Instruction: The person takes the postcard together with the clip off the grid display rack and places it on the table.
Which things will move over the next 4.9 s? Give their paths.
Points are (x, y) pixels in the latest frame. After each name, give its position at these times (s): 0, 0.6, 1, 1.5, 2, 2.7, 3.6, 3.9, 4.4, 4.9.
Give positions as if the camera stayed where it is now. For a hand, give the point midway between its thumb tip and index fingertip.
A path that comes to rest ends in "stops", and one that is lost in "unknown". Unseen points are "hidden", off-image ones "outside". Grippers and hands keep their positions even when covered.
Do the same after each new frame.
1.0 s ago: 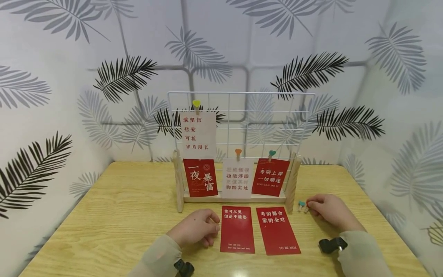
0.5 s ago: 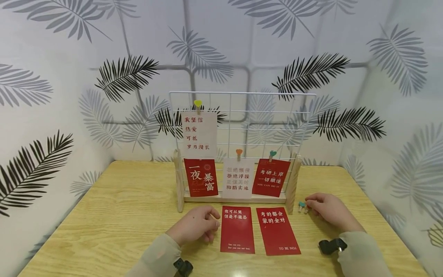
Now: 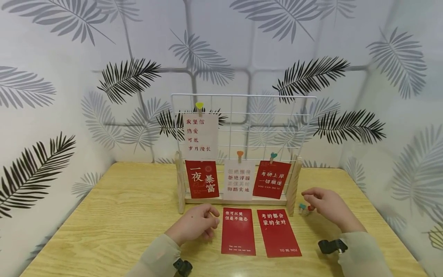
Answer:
left hand: (220, 213) (219, 209) (217, 203) (215, 200) (211, 195) (206, 189) (196, 167) (193, 161) (188, 152) (188, 145)
right hand: (297, 190) (292, 188) (291, 186) (287, 185) (280, 186) (257, 174) (236, 152) (229, 145) (218, 136) (209, 122)

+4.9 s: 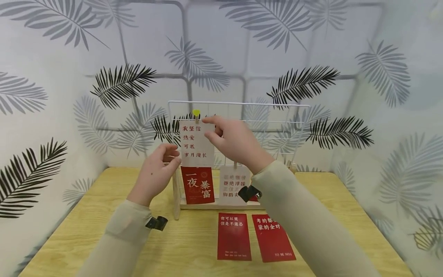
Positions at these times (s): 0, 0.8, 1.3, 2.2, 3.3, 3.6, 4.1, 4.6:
white postcard with red text 我坚信: (197, 143) (197, 143) (198, 144) (198, 145) (195, 149) (195, 152) (199, 163) (198, 175)
yellow heart clip: (197, 115) (197, 115) (196, 114) (196, 118) (199, 119) (204, 121) (221, 134) (233, 144)
left hand: (184, 151) (185, 146) (188, 145) (188, 145) (186, 147) (185, 151) (188, 162) (187, 171)
right hand: (206, 128) (200, 115) (199, 115) (201, 117) (204, 118) (209, 120) (224, 133) (234, 142)

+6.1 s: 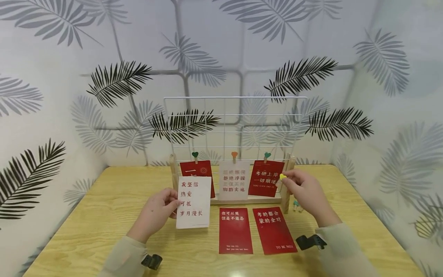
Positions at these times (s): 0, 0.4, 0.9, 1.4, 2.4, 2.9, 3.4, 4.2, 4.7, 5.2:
white postcard with red text 我坚信: (194, 202) (189, 201) (191, 203) (195, 207) (195, 219) (195, 222) (192, 225) (202, 228) stops
yellow heart clip: (281, 178) (285, 183) (292, 186) (302, 189) (307, 201) (309, 205) (308, 205) (308, 209) stops
left hand: (185, 195) (184, 197) (184, 199) (184, 203) (185, 214) (185, 216) (184, 218) (185, 216) (189, 210) (195, 203)
right hand: (277, 174) (281, 178) (288, 180) (297, 183) (302, 195) (305, 200) (304, 200) (304, 196) (298, 182) (289, 175)

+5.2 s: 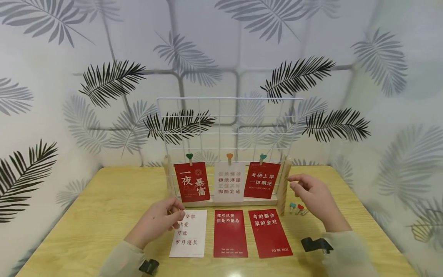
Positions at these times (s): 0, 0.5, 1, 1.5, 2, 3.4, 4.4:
left hand: (190, 206) (213, 198) (221, 189) (237, 181) (243, 176) (249, 179) (249, 180)
right hand: (285, 177) (276, 172) (268, 160) (261, 154) stops

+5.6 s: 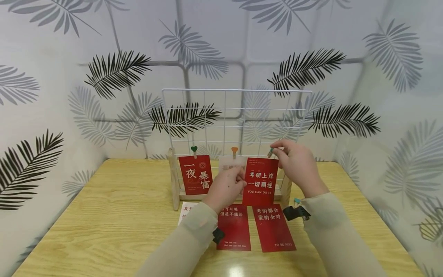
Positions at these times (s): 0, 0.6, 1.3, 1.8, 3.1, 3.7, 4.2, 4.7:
red postcard with white text 考研上岸: (260, 182) (257, 185) (235, 194) (209, 198) (162, 199) (154, 211) (153, 215) (154, 218)
teal heart clip: (271, 152) (276, 154) (293, 169) (301, 177) (314, 183) (314, 190) (312, 199) (316, 205)
left hand: (246, 178) (242, 181) (220, 188) (196, 194) (155, 196) (149, 206) (147, 209) (149, 210)
right hand: (270, 148) (274, 151) (288, 163) (297, 170) (309, 174) (307, 182) (305, 191) (310, 198)

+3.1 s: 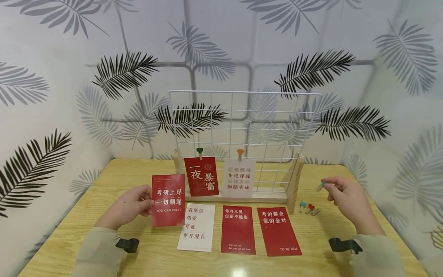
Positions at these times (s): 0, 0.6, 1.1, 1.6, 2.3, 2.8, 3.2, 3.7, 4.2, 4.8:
red postcard with white text 考研上岸: (168, 200) (161, 215) (163, 217) (164, 222) (160, 225) (165, 228) stops
teal heart clip: (321, 186) (321, 193) (319, 203) (323, 209) (322, 210) (321, 211) (321, 211) (321, 211) (321, 211) hidden
left hand: (160, 196) (154, 206) (152, 209) (154, 210) (154, 209) (156, 204) (159, 194) (160, 184) (165, 177) (183, 179)
right hand: (316, 178) (314, 185) (312, 195) (316, 201) (316, 203) (315, 201) (314, 196) (314, 186) (302, 183) (290, 181)

